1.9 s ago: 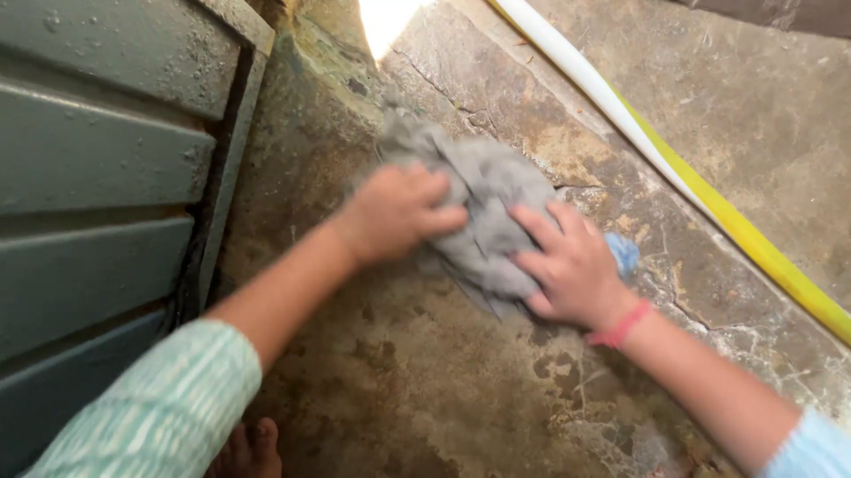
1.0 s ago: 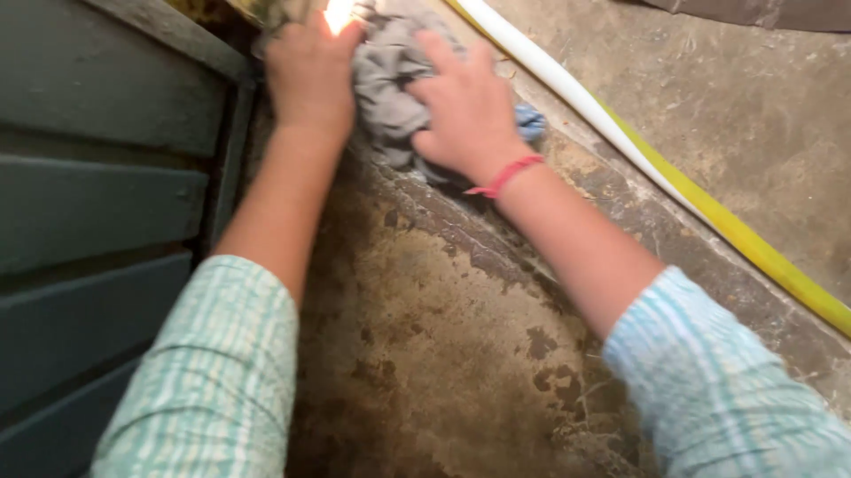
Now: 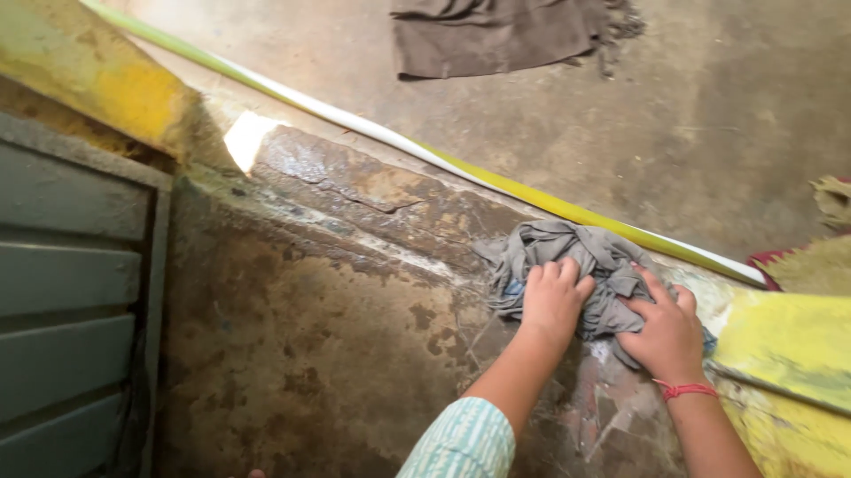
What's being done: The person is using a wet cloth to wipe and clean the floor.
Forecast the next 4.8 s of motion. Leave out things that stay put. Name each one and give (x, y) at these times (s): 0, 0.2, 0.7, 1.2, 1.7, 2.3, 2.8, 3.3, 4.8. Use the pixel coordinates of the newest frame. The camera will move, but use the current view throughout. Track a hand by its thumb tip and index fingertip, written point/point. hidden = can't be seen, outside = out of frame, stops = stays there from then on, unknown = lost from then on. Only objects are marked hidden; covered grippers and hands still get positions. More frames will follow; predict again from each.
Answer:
grey cloth with blue checked patch: (592, 276) (627, 291) (498, 206) (427, 97) (410, 182) (347, 127) (397, 146) (433, 112) (386, 311)
left hand: (575, 295)/(582, 285) (613, 312)/(621, 304) (441, 209)/(449, 192) outside (377, 149)/(346, 86) (360, 87)/(361, 48) (305, 22)/(318, 30) outside (353, 372)/(367, 266)
right hand: (624, 333)/(625, 306) (659, 348)/(653, 321) (533, 246)/(519, 230) (547, 20)/outside (469, 113)/(470, 65) (475, 97)/(491, 92) (532, 106)/(545, 74) (634, 67)/outside (414, 318)/(469, 268)

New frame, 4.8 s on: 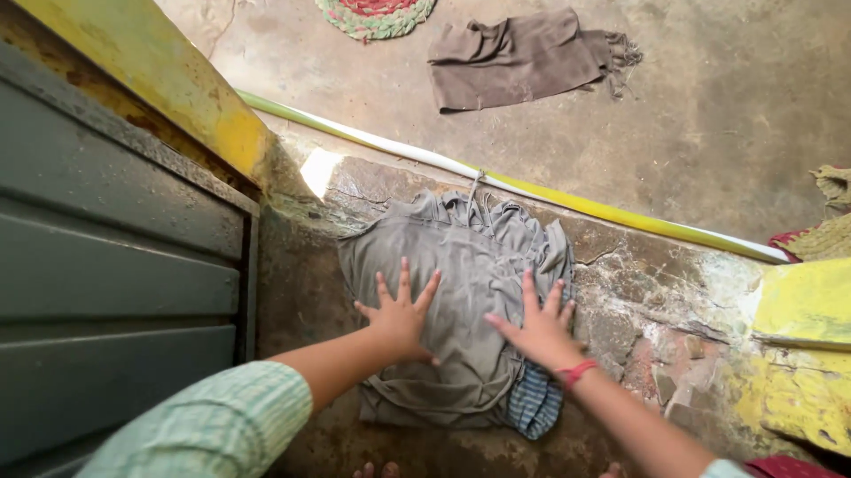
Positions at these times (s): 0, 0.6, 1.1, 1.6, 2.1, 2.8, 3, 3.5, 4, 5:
grey cloth with blue checked patch: (459, 312) (399, 277) (344, 287) (409, 312) (533, 284) (532, 301) (519, 287) (510, 277) stops
small pale stone chip: hidden hidden hidden hidden (437, 211) (437, 211) (437, 211) (437, 209) (441, 197) (447, 176)
left hand: (436, 370)/(439, 273) (398, 308)/(348, 261) (368, 315)/(290, 294) (449, 351)/(383, 318) (546, 346)/(528, 265) (510, 335)/(502, 272) (486, 327)/(482, 261) (439, 215)/(434, 196) (434, 210)/(434, 203) (467, 253)/(461, 225)
right hand: (486, 316)/(527, 269) (347, 294)/(368, 240) (313, 295)/(298, 274) (409, 315)/(392, 302) (546, 290)/(544, 272) (510, 303)/(524, 274) (486, 288)/(504, 251) (479, 281)/(498, 245) (480, 280)/(498, 246) (460, 307)/(488, 254)

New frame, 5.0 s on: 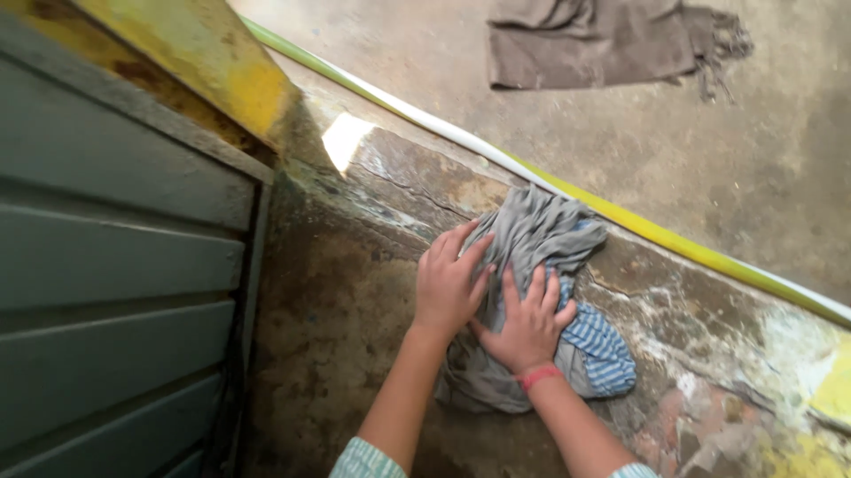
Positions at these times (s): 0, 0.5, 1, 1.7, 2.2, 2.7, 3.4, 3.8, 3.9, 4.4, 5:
grey cloth with blue checked patch: (529, 299) (414, 362) (370, 273) (632, 314) (593, 338) (570, 362) (558, 376) (556, 374) (546, 379) (422, 446) (414, 448)
left hand: (490, 268)/(489, 236) (370, 338)/(358, 307) (375, 359)/(357, 326) (585, 362)/(640, 263) (521, 402)/(600, 327) (540, 371)/(578, 343) (518, 386)/(571, 353) (525, 361)/(559, 344) (509, 365)/(541, 346) outside/(376, 441) outside/(369, 427)
right hand: (471, 320)/(513, 267) (377, 411)/(371, 358) (364, 293)/(357, 258) (615, 326)/(646, 284) (548, 390)/(574, 342) (513, 415)/(554, 373) (503, 424)/(547, 380) (493, 403)/(540, 374) (481, 414)/(519, 377) outside/(395, 463) (448, 476)/(404, 440)

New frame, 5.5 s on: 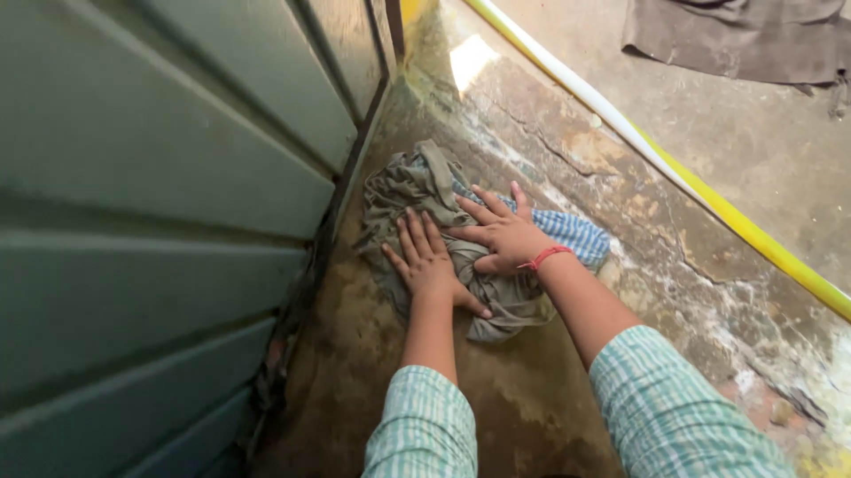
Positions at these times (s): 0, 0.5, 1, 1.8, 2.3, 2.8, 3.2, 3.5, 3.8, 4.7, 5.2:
grey cloth with blue checked patch: (459, 246) (458, 207) (565, 129) (471, 221) (469, 214) (430, 316) (425, 322) (431, 318) (442, 307) outside (448, 409)
left hand: (486, 315)/(422, 211) (484, 272)/(415, 180) (548, 172)/(596, 84) (455, 293)/(443, 222) (456, 259)/(438, 194) (406, 370)/(396, 308) (407, 383)/(397, 309) (411, 373)/(399, 300) (427, 360)/(414, 280) outside (410, 472)/(430, 389)
right hand: (484, 271)/(449, 235) (475, 223)/(450, 193) (596, 131)/(600, 86) (472, 269)/(468, 210) (468, 241)/(462, 197) (433, 367)/(420, 324) (433, 378)/(416, 329) (431, 366)/(422, 319) (438, 348)/(437, 300) outside (440, 463)/(446, 407)

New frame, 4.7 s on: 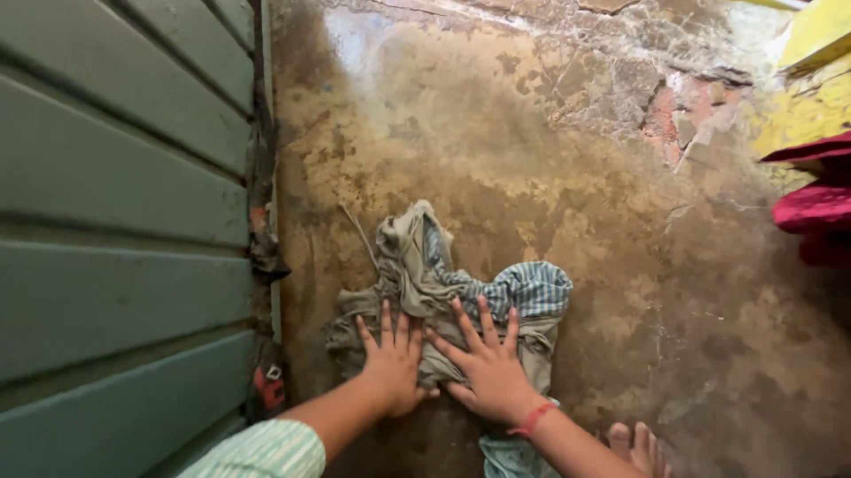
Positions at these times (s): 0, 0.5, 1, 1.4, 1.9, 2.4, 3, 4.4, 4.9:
grey cloth with blue checked patch: (445, 305) (445, 203) (516, 129) (562, 262) (569, 291) (571, 294) (578, 242) (788, 329) (807, 353)
left hand: (434, 391)/(415, 320) (438, 273)/(423, 198) (513, 191)/(505, 116) (539, 328)/(555, 254) (540, 363)/(563, 286) (551, 365)/(559, 287) (591, 289)/(562, 252) (784, 393)/(805, 352) (760, 406)/(791, 378)
right hand: (446, 379)/(430, 326) (459, 246)/(442, 200) (519, 173)/(519, 129) (552, 330)/(568, 271) (551, 362)/(573, 305) (584, 364)/(578, 306) (633, 296)/(599, 261) (827, 369)/(814, 341) (818, 417)/(820, 382)

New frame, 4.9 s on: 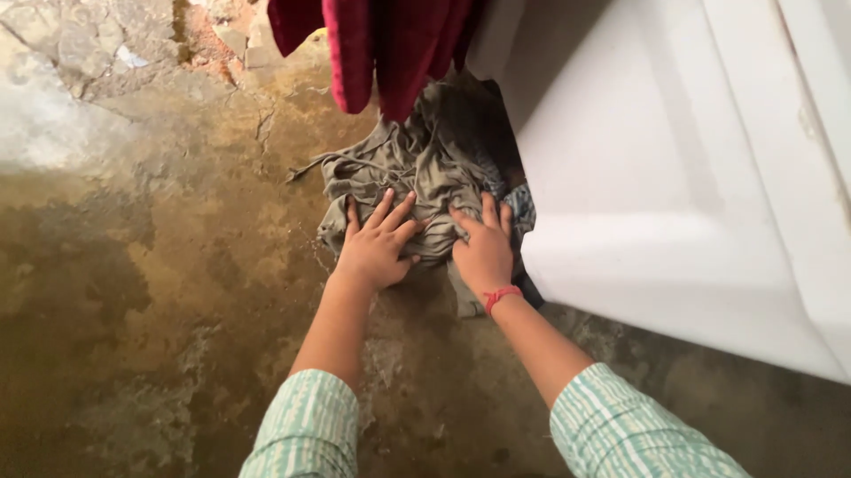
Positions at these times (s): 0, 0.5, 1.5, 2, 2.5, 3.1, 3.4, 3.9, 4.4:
grey cloth with blue checked patch: (423, 193) (402, 267) (117, 329) outside (46, 437) outside outside outside (221, 437)
left hand: (415, 261)/(423, 221) (378, 355)/(388, 316) (183, 404)/(119, 372) outside (120, 475)/(34, 453) outside outside outside outside/(227, 463)
right hand: (462, 240)/(449, 210) (434, 350)/(419, 305) (193, 374)/(118, 363) outside (95, 469)/(30, 428) outside outside outside (311, 430)/(249, 407)

